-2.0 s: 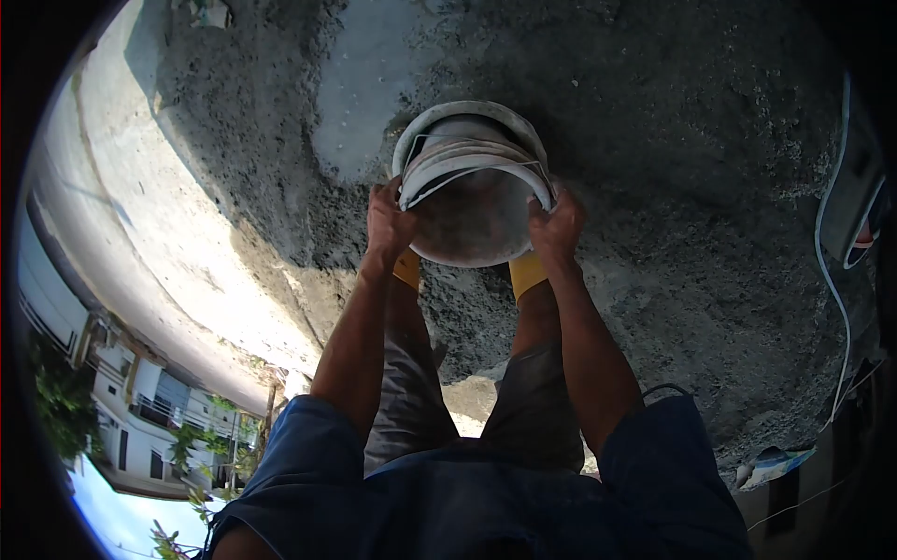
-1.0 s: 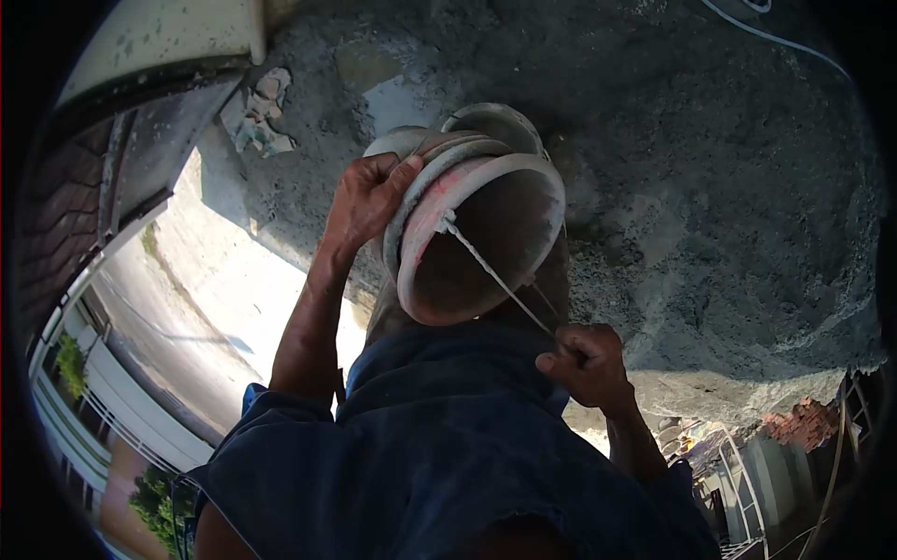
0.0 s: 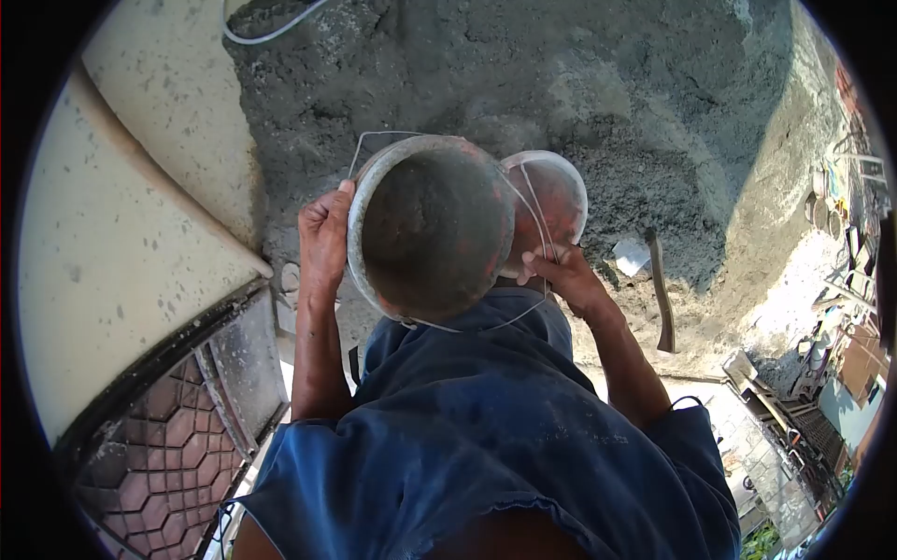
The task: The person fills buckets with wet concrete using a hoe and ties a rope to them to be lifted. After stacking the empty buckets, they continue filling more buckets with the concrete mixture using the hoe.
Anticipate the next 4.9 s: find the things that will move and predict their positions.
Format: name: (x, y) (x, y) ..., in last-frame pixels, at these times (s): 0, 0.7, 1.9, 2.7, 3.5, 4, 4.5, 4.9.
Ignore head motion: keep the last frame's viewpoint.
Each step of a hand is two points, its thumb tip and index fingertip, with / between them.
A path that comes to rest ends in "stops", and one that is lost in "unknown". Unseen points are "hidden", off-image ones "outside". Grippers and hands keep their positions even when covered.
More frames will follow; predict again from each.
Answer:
white and red plastic bucket: (544, 207) (597, 410) (597, 447) (659, 167) (581, 277) (616, 203) (653, 202) (677, 169)
cement-coated bucket with wire handle: (430, 227) (571, 297) (557, 313) (611, 136) (616, 150) (603, 138) (628, 137) (660, 117)
cement-stained reddish bucket: (350, 243) (379, 306) (426, 304) (538, 97) (620, 168) (571, 100) (568, 89) (560, 95)
cement-stained grey bucket with red patch: (328, 232) (344, 272) (427, 174) (470, 91) (602, 92) stops
left hand: (347, 183)/(365, 212) (344, 220)/(348, 236) (360, 210)/(370, 225) (455, 72)/(450, 80) (577, 74)/(574, 76) (630, 111)/(624, 104) (563, 93)/(557, 90) (573, 114)/(566, 112)
right hand: (527, 256)/(527, 271) (610, 387)/(585, 402) (523, 347)/(509, 367) (653, 150)/(644, 146) (649, 175)/(648, 168) (617, 133)/(608, 135) (679, 170)/(675, 165) (704, 135)/(701, 134)

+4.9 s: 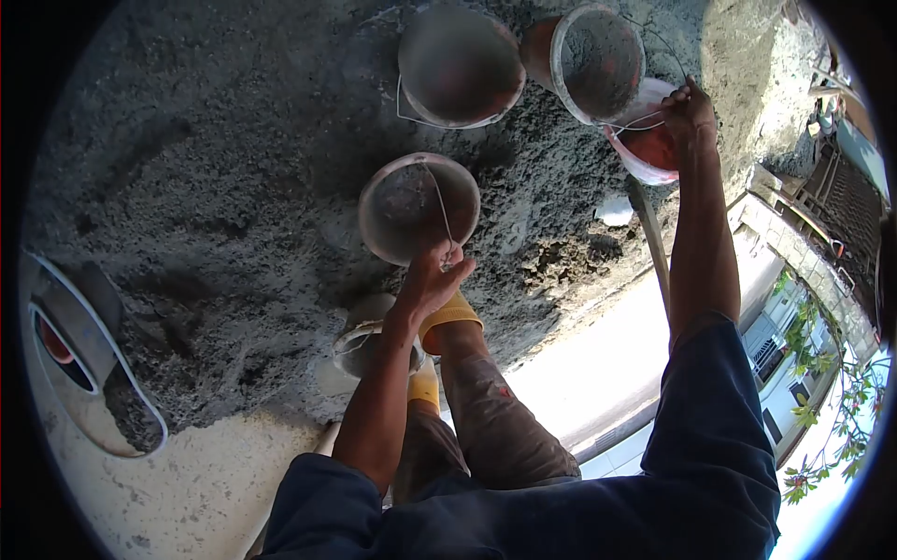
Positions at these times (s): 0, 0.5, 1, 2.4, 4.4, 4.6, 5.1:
white and red plastic bucket: (650, 133) (669, 67) (627, 37) (624, 15) stops
cement-coated bucket with wire handle: (589, 63) (582, 27) (555, 26) stops
cement-stained reddish bucket: (419, 210) (423, 186) (423, 190) (427, 200) stops
left hand: (469, 262)/(456, 259) (457, 244)/(448, 243) (447, 229)/(447, 239) (460, 437)/(458, 416) (789, 147)/(775, 142) (819, 133)/(817, 132) (839, 142)/(836, 136)
right hand: (688, 77)/(684, 80) (650, 33)/(647, 33) (637, 58)/(650, 53) (620, 473)/(610, 457) (808, 204)/(808, 203) (805, 210)/(802, 210) (814, 184)/(812, 184)

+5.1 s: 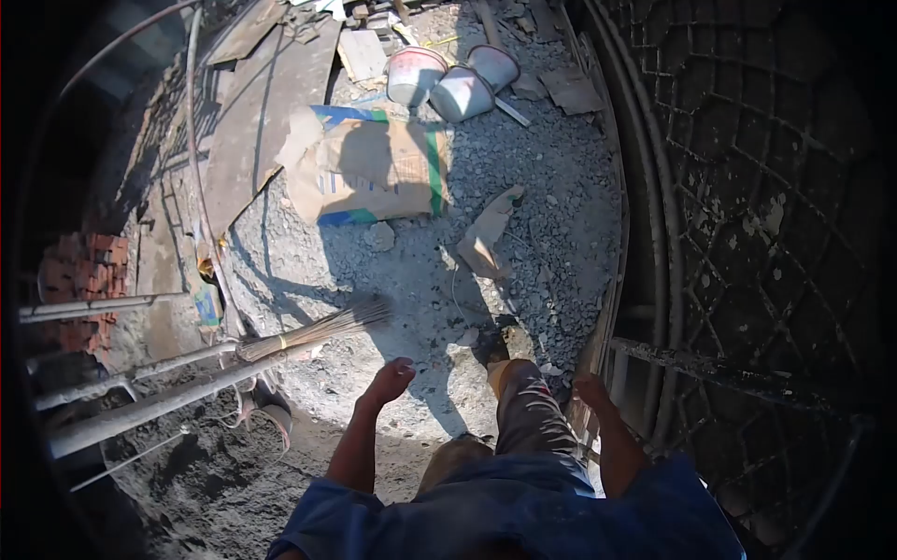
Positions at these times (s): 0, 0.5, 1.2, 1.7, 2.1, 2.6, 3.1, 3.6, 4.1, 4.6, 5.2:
grey bucket with wire handle: (491, 67) (491, 67) (485, 69) (491, 98) (367, 270) (373, 521) outside outside outside outside outside
left hand: (413, 374)/(409, 364) (440, 258)/(408, 227) (433, 130)/(410, 136) (451, 221)/(418, 212) (296, 351)/(324, 340) (375, 555)/(366, 554) outside outside outside outside outside
right hand: (573, 382)/(573, 384) (550, 125)/(551, 131) (493, 66)/(502, 61) (495, 102)/(501, 96) (424, 296)/(416, 298) (398, 523)/(393, 525) outside outside outside outside outside

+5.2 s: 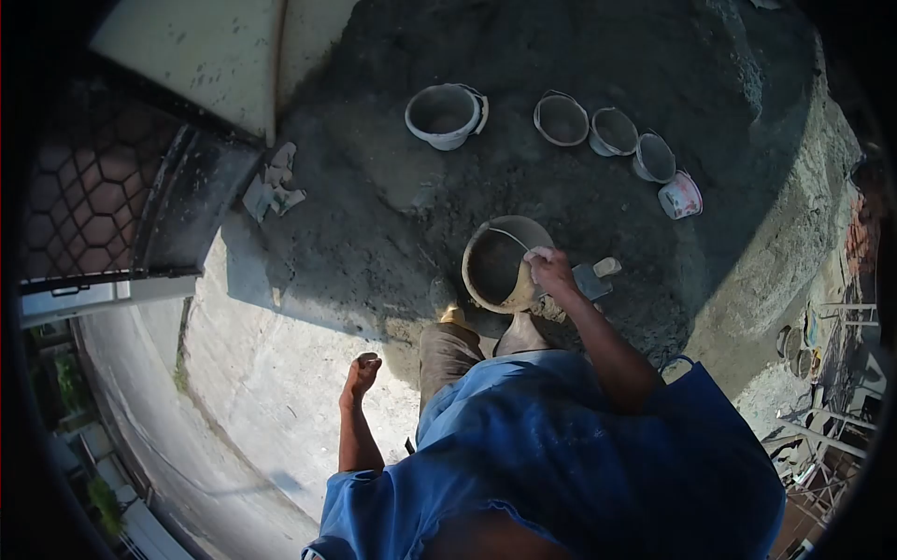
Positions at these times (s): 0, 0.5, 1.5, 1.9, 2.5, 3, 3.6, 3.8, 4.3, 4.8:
grey bucket with wire handle: (509, 265) (510, 180) (521, 134) (516, 131) (513, 136) stops
hoe with wooden handle: (600, 273) (600, 273) (603, 254) (602, 250) (592, 278) (545, 252) (533, 341) (537, 308) (518, 245) (533, 164)
left hand: (375, 358)/(374, 352) (386, 164)/(390, 168) (522, 130)/(521, 134) (502, 128)/(501, 132) (483, 133)/(489, 138) (532, 220)/(520, 239) (533, 284)/(535, 288) (544, 245)/(544, 246) (540, 190)/(537, 184) (553, 67)/(553, 80)
right hand: (530, 256)/(528, 259) (515, 165)/(511, 170) (588, 248)/(590, 258) (580, 242)/(587, 250) (579, 264)/(589, 275) (574, 244)/(573, 259) (566, 360)/(561, 363) (559, 324)/(555, 325) (551, 262)/(546, 260) (562, 197)/(560, 196)

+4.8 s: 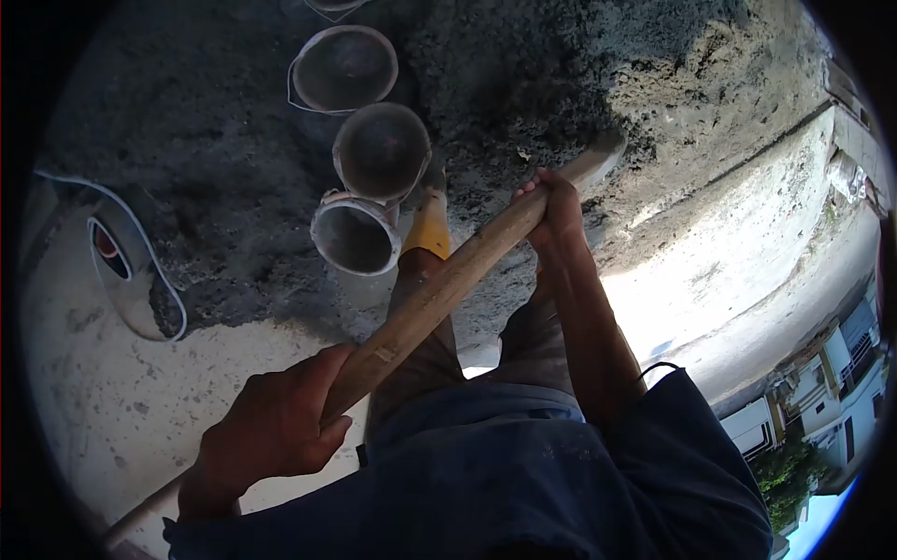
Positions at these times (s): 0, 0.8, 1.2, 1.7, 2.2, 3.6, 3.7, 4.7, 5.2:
grey bucket with wire handle: (381, 151) (381, 151) (381, 151) (381, 151) (387, 147) (354, 151) (354, 151) (339, 167) (340, 155)
hoe with wooden handle: (484, 252) (577, 205) (496, 227) (356, 258) (627, 241) (645, 199) (639, 195) (628, 199) (525, 196)
left hand: (342, 424)/(338, 359) (453, 265)/(453, 237) (413, 356)/(415, 303) (207, 392)/(206, 372) (381, 156)/(351, 146) (316, 221)/(317, 199) (311, 244)/(314, 227) (340, 207)/(336, 199) (441, 351)/(442, 311)
right hand: (537, 170)/(535, 175) (644, 151)/(643, 153) (544, 157)/(547, 161) (347, 238)/(347, 241) (606, 149)/(604, 156) (608, 127)/(606, 135) (603, 126)/(600, 135) (598, 126)/(597, 134) (542, 145)/(548, 149)

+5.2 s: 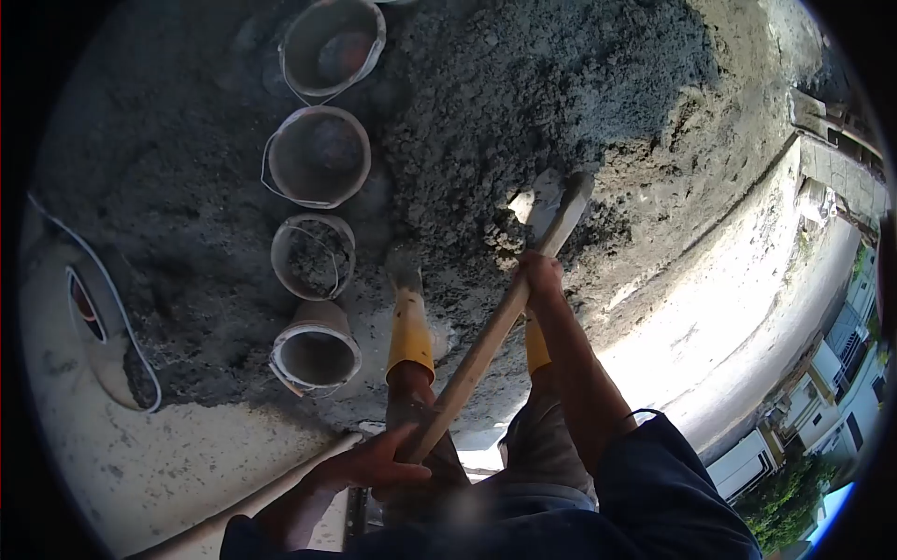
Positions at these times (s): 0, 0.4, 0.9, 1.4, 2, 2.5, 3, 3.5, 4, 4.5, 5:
hoe with wooden handle: (505, 315) (523, 192) (557, 285) (506, 308) (608, 303) (445, 296) (499, 314) (580, 329) (499, 340) (585, 356) (405, 439)
left hand: (427, 475)/(425, 431) (467, 389)/(458, 365) (528, 480)/(522, 455) (355, 475)/(356, 458) (559, 328)/(571, 314) (243, 360)/(249, 346) (400, 322)/(414, 315) (462, 374)/(468, 353) (442, 475)/(420, 434) (613, 486)/(574, 439) outside
right hand: (521, 255)/(526, 257) (527, 116)/(530, 125) (556, 282)/(557, 274) (504, 317)/(505, 315) (630, 274)/(631, 278) (434, 288)/(438, 292) (518, 294)/(517, 297) (598, 304)/(594, 311) (500, 285)/(507, 290) (565, 273)/(567, 278) (507, 275)/(506, 281)

